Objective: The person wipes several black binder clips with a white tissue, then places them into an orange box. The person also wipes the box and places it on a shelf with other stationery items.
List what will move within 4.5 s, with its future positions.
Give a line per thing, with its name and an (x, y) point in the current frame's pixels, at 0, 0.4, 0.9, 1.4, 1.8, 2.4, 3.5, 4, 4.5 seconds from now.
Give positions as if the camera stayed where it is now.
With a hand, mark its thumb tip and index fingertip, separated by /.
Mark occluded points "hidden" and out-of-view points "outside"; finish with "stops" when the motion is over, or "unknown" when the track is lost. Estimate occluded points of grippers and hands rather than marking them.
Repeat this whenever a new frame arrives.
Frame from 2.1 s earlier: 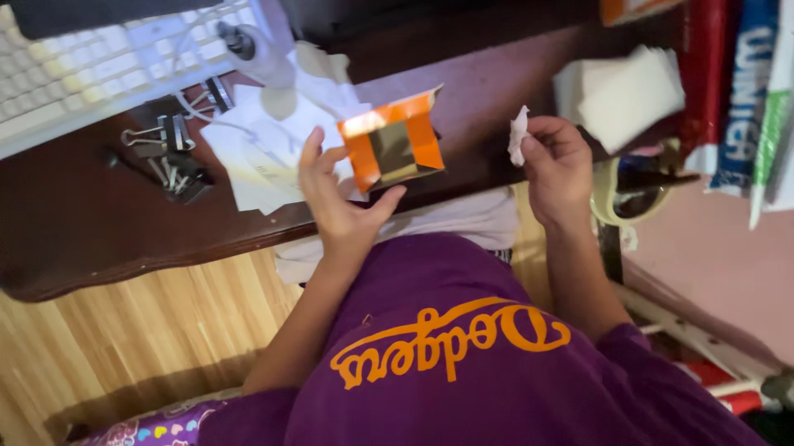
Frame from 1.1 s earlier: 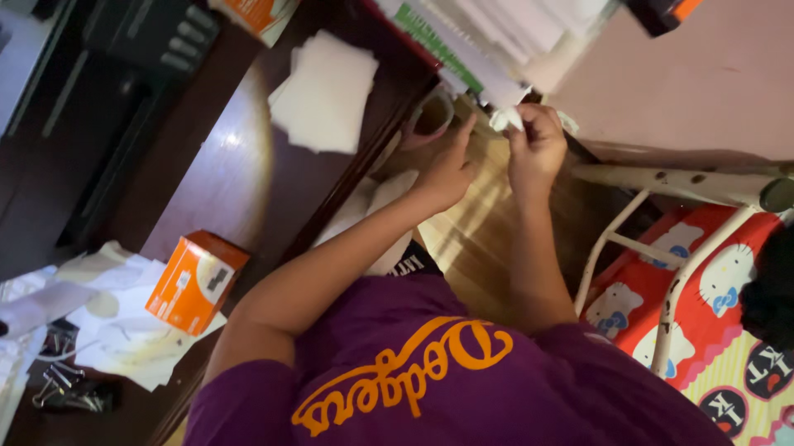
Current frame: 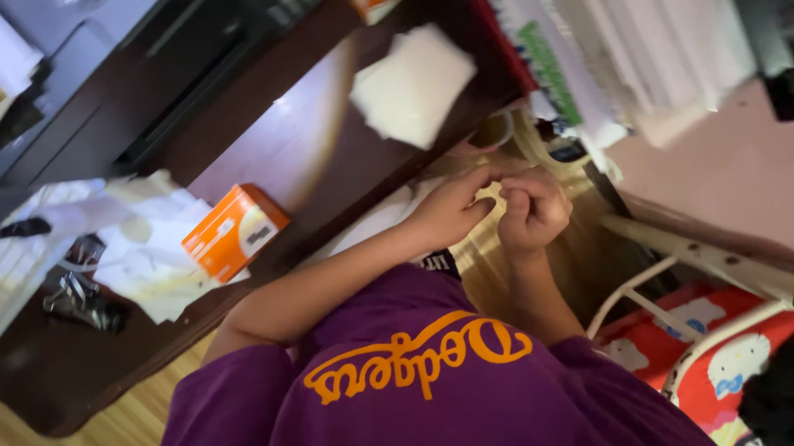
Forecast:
orange binder clip box: (234, 233) (234, 233) (238, 243) (186, 240) (132, 253) outside stops
white computer mouse: (161, 269) (161, 269) (161, 269) (161, 269) (161, 269) (161, 269) (187, 273) (172, 291) (180, 283)
white tissue sheet: hidden hidden hidden hidden hidden (99, 297) (157, 258) (152, 267) (135, 267)
left hand: (490, 204)/(502, 175) (376, 247)/(376, 210) (264, 296)/(181, 261) (252, 259)/(154, 230) (222, 279)/(153, 263) (118, 351)/(88, 353) (227, 293)/(131, 278) (199, 301)/(106, 302) (207, 290)/(114, 292)
right hand: (513, 184)/(509, 182) (386, 217)/(389, 211) (298, 270)/(234, 221) (281, 221)/(210, 189) (266, 224)/(193, 186) (153, 326)/(121, 328) (164, 239)/(159, 241) (122, 228)/(139, 228) (128, 238)/(143, 240)

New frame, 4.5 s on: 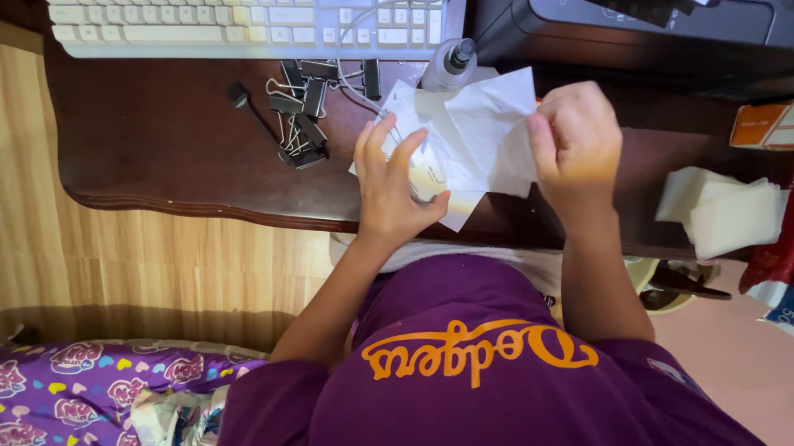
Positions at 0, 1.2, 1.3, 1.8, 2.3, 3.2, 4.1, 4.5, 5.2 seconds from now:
white computer mouse: (421, 166) (392, 181) (392, 180) (405, 178) (422, 169) (370, 159) stops
white tissue sheet: (484, 134) (432, 135) (428, 132) (442, 153) (499, 151) (466, 151) (425, 195) (412, 176) (368, 132)
clear spray bottle with black nozzle: (449, 67) (449, 67) (449, 67) (449, 67) (449, 67) (449, 67) (449, 67) (449, 67) (445, 109)
left hand: (444, 189)/(420, 132) (426, 212)/(372, 159) (429, 209)/(373, 157) (437, 207)/(395, 153) (450, 193)/(431, 144) (428, 186)/(424, 147) (421, 178)/(451, 159) (410, 174)/(412, 134) (361, 143)/(354, 105)
right hand: (531, 116)/(541, 127) (436, 174)/(440, 166) (431, 166)/(422, 150) (457, 159)/(457, 147) (541, 117)/(552, 126) (508, 147)/(525, 143) (454, 213)/(445, 211) (440, 197)/(438, 177) (430, 118)/(444, 66)

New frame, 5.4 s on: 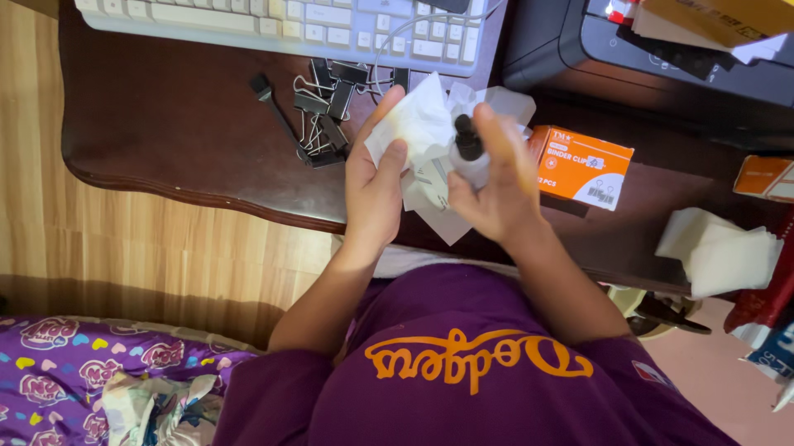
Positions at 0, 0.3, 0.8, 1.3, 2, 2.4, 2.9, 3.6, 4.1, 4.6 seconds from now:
white tissue sheet: (412, 126) (416, 126) (418, 127) (395, 139) (415, 156) (426, 174) (455, 167) (458, 175) (535, 184) (560, 201)
clear spray bottle with black nozzle: (469, 151) (459, 151) (462, 156) (502, 116) (492, 120) stops
black binder clip: (340, 100) (340, 100) (340, 100) (340, 100) (340, 100) (340, 100) (340, 100) (353, 89) (522, 191) (546, 209)
left hand: (403, 143)/(397, 96) (409, 146)/(408, 96) (409, 145)/(408, 94) (384, 151)/(380, 112) (400, 160)/(399, 125) (407, 169)/(408, 144) (309, 105)/(315, 65) (321, 100)/(318, 81) (486, 210)/(492, 194) (545, 227)/(535, 219)
right hand: (456, 171)/(484, 113) (451, 178)/(457, 118) (452, 180)/(461, 127) (482, 129)/(524, 82) (476, 139)/(549, 95) (436, 172)/(438, 144) (468, 167)/(483, 169) (476, 174)/(483, 175) (543, 196)/(547, 202) (569, 207)/(566, 184)

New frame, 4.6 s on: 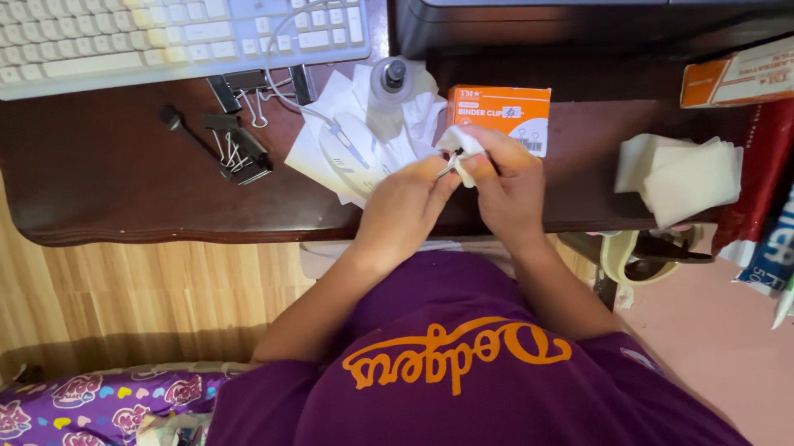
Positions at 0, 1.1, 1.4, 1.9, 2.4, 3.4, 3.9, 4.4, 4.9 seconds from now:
orange binder clip box: (501, 118) (501, 118) (501, 118) (501, 118) (501, 118) (494, 126) (490, 119) (488, 117) (477, 145)
white tissue sheet: (460, 150) (487, 164) (482, 157) (498, 162) (486, 171) hidden hidden hidden hidden
black binder clip: (454, 161) (484, 144) (474, 140) (477, 155) (480, 155) (458, 159) (470, 175) (466, 171) (483, 187)
left hand: (453, 180)/(446, 174) (472, 170)/(463, 172) (466, 164)/(455, 170) (463, 175)/(469, 173) (467, 182)/(467, 181) (444, 173)/(449, 183) (456, 189)/(452, 185) (453, 186)/(450, 177) (463, 201)/(460, 187)
right hand: (469, 154)/(462, 131) (491, 143)/(494, 150) (484, 149)/(482, 129) (511, 139)/(485, 128) (500, 144)/(477, 135) (527, 157)/(537, 126) (516, 163)/(536, 119) (523, 137)/(526, 113) (539, 93)/(549, 100)

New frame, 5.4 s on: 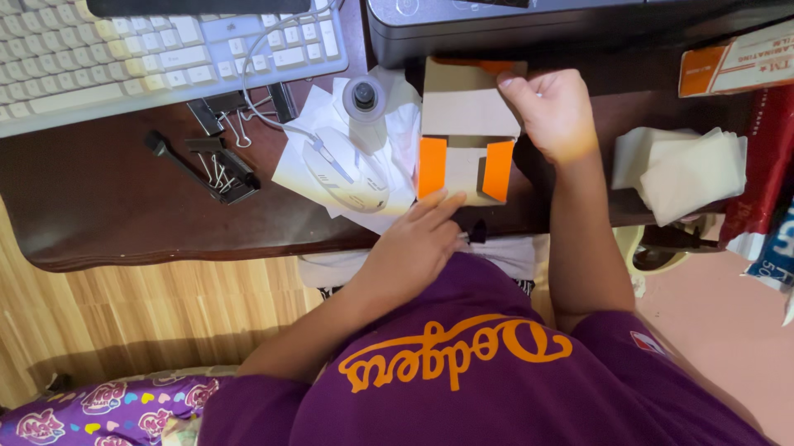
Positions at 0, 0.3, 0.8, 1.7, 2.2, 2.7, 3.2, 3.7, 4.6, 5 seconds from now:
orange binder clip box: (468, 159) (473, 150) (472, 137) (466, 124) (472, 117) (477, 112) (476, 110) (454, 113) stops
white tissue sheet: hidden hidden hidden (526, 131) (529, 140) (537, 139) (532, 140) (550, 141) (330, 214) (330, 216)
black binder clip: (475, 233) (479, 225) (485, 202) (491, 182) (470, 121) (494, 124) (494, 128) (483, 125) stops
left hand: (457, 245)/(451, 232) (463, 239)/(453, 231) (471, 218)/(456, 214) (465, 196)/(477, 176) (463, 151)/(453, 125) (474, 125)/(472, 120) (474, 129)/(484, 119) (394, 194)/(396, 184) (261, 187)/(200, 161) (255, 188)/(211, 163)
right hand: (506, 80)/(515, 117) (514, 60)/(511, 80) (519, 84)/(519, 108) (483, 142)/(528, 116) (512, 133)/(536, 117) (526, 129)/(536, 117) (508, 137)/(535, 120) (520, 141)/(551, 128) (336, 203)/(337, 193) (336, 207)/(340, 196)

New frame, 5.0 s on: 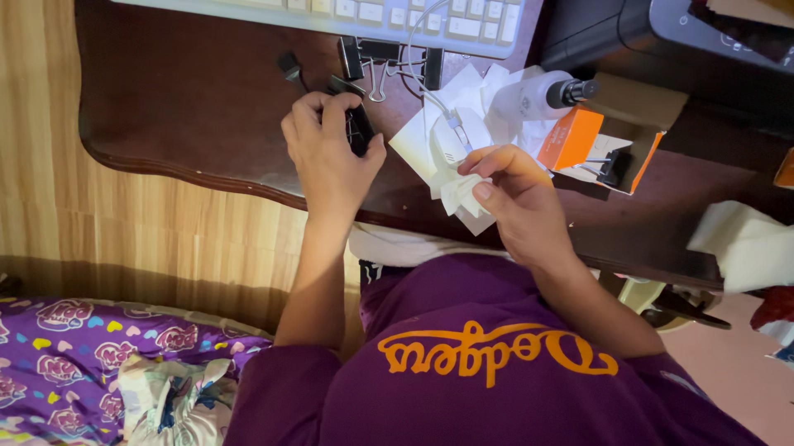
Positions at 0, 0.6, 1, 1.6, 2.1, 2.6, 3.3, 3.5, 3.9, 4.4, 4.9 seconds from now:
white tissue sheet: (464, 195) (485, 181) (543, 170) (575, 152) (526, 182) (527, 179) (537, 170) (524, 187) (581, 184) (550, 176) (541, 188)
black binder clip: (357, 125) (412, 148) (496, 184) (517, 197) (509, 200) (501, 202) (505, 197) (512, 196) (526, 195) (515, 205) (509, 207)
left hand: (375, 140)/(354, 99) (425, 175)/(405, 126) (492, 206)/(507, 161) (511, 216)/(531, 177) (513, 206)/(521, 173) (513, 210)/(517, 176) (515, 210)/(518, 173) (515, 211)/(523, 170) (524, 216)/(540, 178) (515, 186)/(541, 174) (505, 174)/(529, 214)
right hand: (477, 188)/(482, 179) (506, 174)/(516, 171) (546, 182)/(567, 178) (571, 169)/(584, 176) (523, 206)/(534, 199) (529, 201)/(537, 198) (537, 195)/(543, 193) (538, 209)/(540, 205) (601, 194)/(592, 193) (559, 198)/(566, 194) (532, 201)/(545, 199)

